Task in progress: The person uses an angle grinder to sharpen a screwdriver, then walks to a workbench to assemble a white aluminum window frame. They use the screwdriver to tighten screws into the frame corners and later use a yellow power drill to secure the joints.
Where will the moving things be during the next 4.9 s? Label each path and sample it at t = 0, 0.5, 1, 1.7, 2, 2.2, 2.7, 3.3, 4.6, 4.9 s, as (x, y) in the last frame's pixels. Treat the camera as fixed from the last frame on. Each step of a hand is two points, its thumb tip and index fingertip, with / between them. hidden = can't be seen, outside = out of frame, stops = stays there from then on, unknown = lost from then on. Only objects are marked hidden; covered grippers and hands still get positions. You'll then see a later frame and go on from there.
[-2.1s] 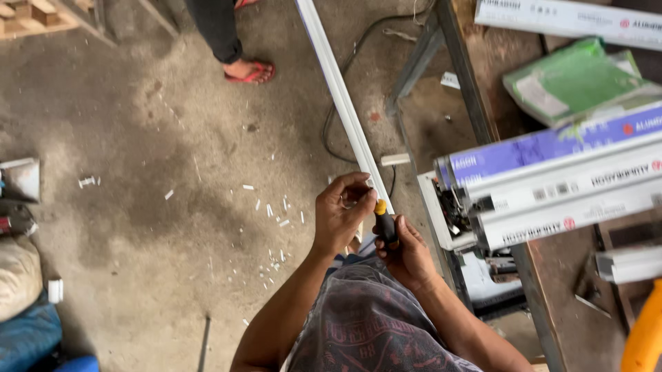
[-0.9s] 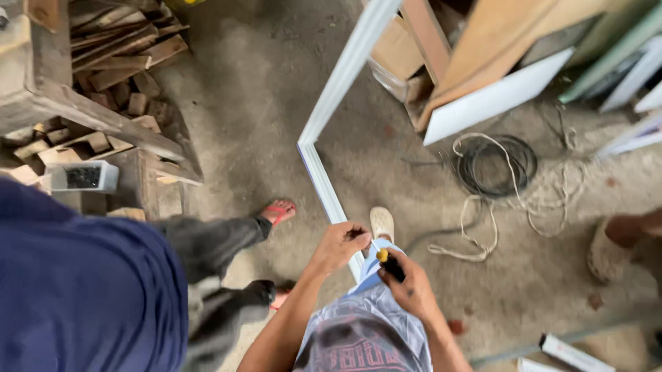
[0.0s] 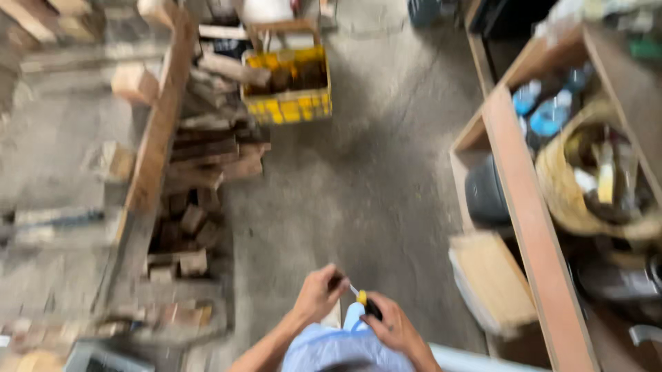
yellow and black screwdriver: (365, 300) (403, 123) (384, 44) (376, 12) outside outside outside outside outside outside
red and black angle grinder: hidden (291, 5) (291, 5) (292, 2) outside outside outside outside outside outside
left hand: (347, 283)/(341, 281) (318, 146)/(311, 144) (305, 42)/(295, 48) outside outside outside outside outside outside outside
right hand: (364, 320)/(365, 304) (398, 130)/(402, 125) (378, 47)/(381, 46) (371, 14)/(372, 13) outside outside outside outside outside outside

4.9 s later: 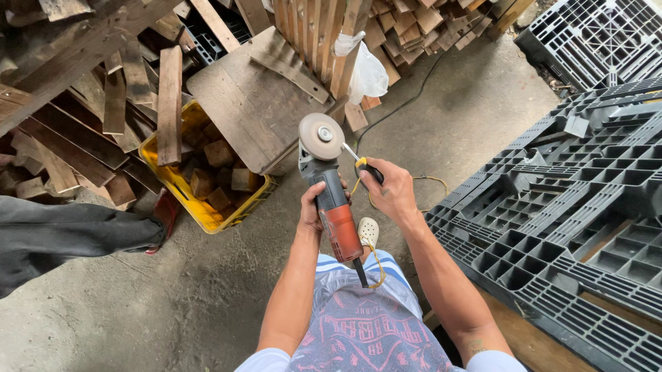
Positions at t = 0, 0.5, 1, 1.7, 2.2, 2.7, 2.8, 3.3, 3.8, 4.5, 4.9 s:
yellow and black screwdriver: (364, 166) (362, 167) (366, 166) (367, 172) (377, 181) (375, 188) (372, 187) (374, 175) (373, 175) (378, 190) (388, 202)
red and black angle grinder: (331, 193) (332, 192) (338, 194) (340, 195) (340, 197) stops
left hand: (321, 184)/(337, 176) (324, 184)/(339, 176) (326, 186)/(344, 177) (328, 186)/(346, 178) (328, 188)/(348, 177) (325, 191)/(348, 178) (324, 192)/(348, 179) (331, 196)/(350, 183) stops
right hand: (362, 172)/(366, 161) (360, 173)/(366, 160) (364, 173)/(370, 161) (365, 178)/(372, 165) (371, 199)/(374, 180) (376, 200)/(374, 182) (373, 200)/(373, 180) (375, 183)/(380, 166) (374, 184)/(379, 167) (385, 193)/(378, 182) (399, 199)/(378, 195)

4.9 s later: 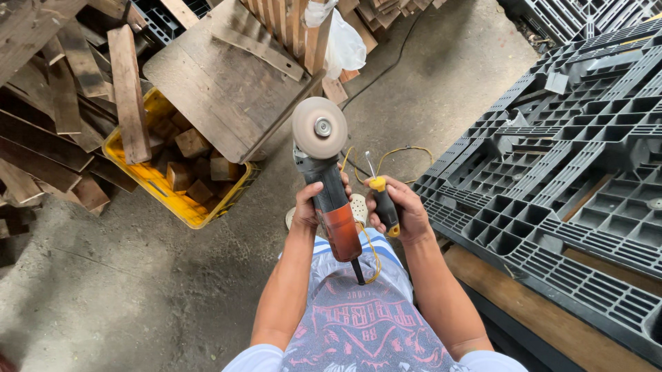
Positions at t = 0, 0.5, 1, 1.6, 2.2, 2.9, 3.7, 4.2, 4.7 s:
yellow and black screwdriver: (380, 189) (377, 181) (368, 162) (365, 162) (367, 164) (381, 184) (372, 155) stops
right hand: (391, 186)/(368, 183) (385, 190)/(379, 170) (368, 174)/(370, 156) (366, 170)/(369, 154) (369, 172)/(371, 156) (393, 181)/(372, 176) (374, 164)/(376, 148) stops

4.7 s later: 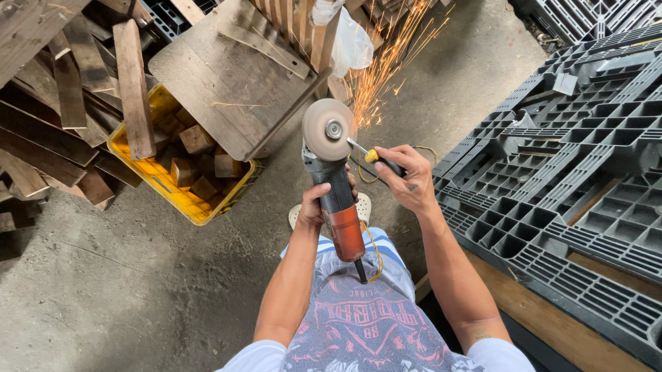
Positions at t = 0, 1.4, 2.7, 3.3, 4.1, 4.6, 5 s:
yellow and black screwdriver: (374, 157) (388, 163) (380, 150) (376, 156) (391, 169) (385, 149) (381, 146)
right hand: (379, 167)/(379, 150) (390, 174)/(386, 155) (382, 162)/(381, 140) (378, 170)/(378, 149) (399, 174)/(388, 165) (384, 163)/(388, 141) (384, 157)/(384, 137)

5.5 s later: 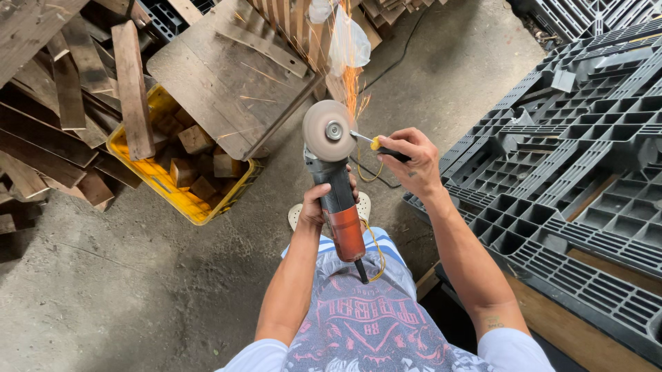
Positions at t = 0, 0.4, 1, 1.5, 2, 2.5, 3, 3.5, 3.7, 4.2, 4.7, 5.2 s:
yellow and black screwdriver: (379, 147) (378, 148) (378, 158) (394, 173) (408, 180) (405, 149) (391, 126) (388, 125) (389, 124) (388, 124) stops
right hand: (379, 158)/(380, 138) (379, 159)/(380, 140) (380, 169)/(380, 151) (404, 177)/(392, 165) (410, 188)/(405, 171) (412, 161)/(406, 144) (390, 133)/(379, 126) (387, 132)/(376, 125) (387, 132)/(376, 125) (387, 130)/(376, 125) (386, 132)/(375, 125) (395, 136)/(385, 127)

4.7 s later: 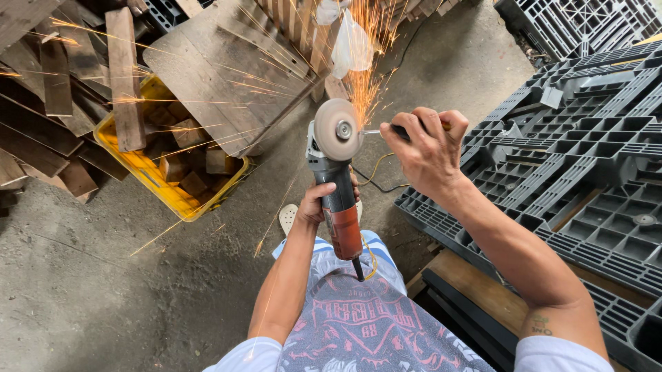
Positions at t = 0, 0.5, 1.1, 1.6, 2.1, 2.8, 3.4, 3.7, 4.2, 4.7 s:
yellow and black screwdriver: (397, 130) (395, 133) (414, 165) (426, 164) (408, 125) (393, 124) (396, 136) (358, 196) (328, 189) (314, 174)
red and black angle grinder: (337, 194) (337, 194) (334, 190) (335, 189) (339, 190) (337, 188) (317, 175) (282, 160) (252, 157) (234, 144)
left hand: (333, 185)/(349, 167) (330, 185)/(347, 166) (326, 183)/(345, 164) (327, 183)/(346, 163) (332, 183)/(350, 164) (330, 181)/(348, 162) (302, 168)/(326, 150) (260, 152)/(286, 135) (233, 148)/(258, 136) (216, 132)/(244, 129)
right hand: (395, 136)/(385, 129) (404, 141)/(395, 132) (421, 177)/(415, 157) (432, 173)/(427, 152) (410, 126)/(394, 125) (395, 133)/(381, 124) (389, 155)/(386, 131) (334, 227)/(340, 201) (307, 215)/(312, 193) (283, 207)/(298, 183)

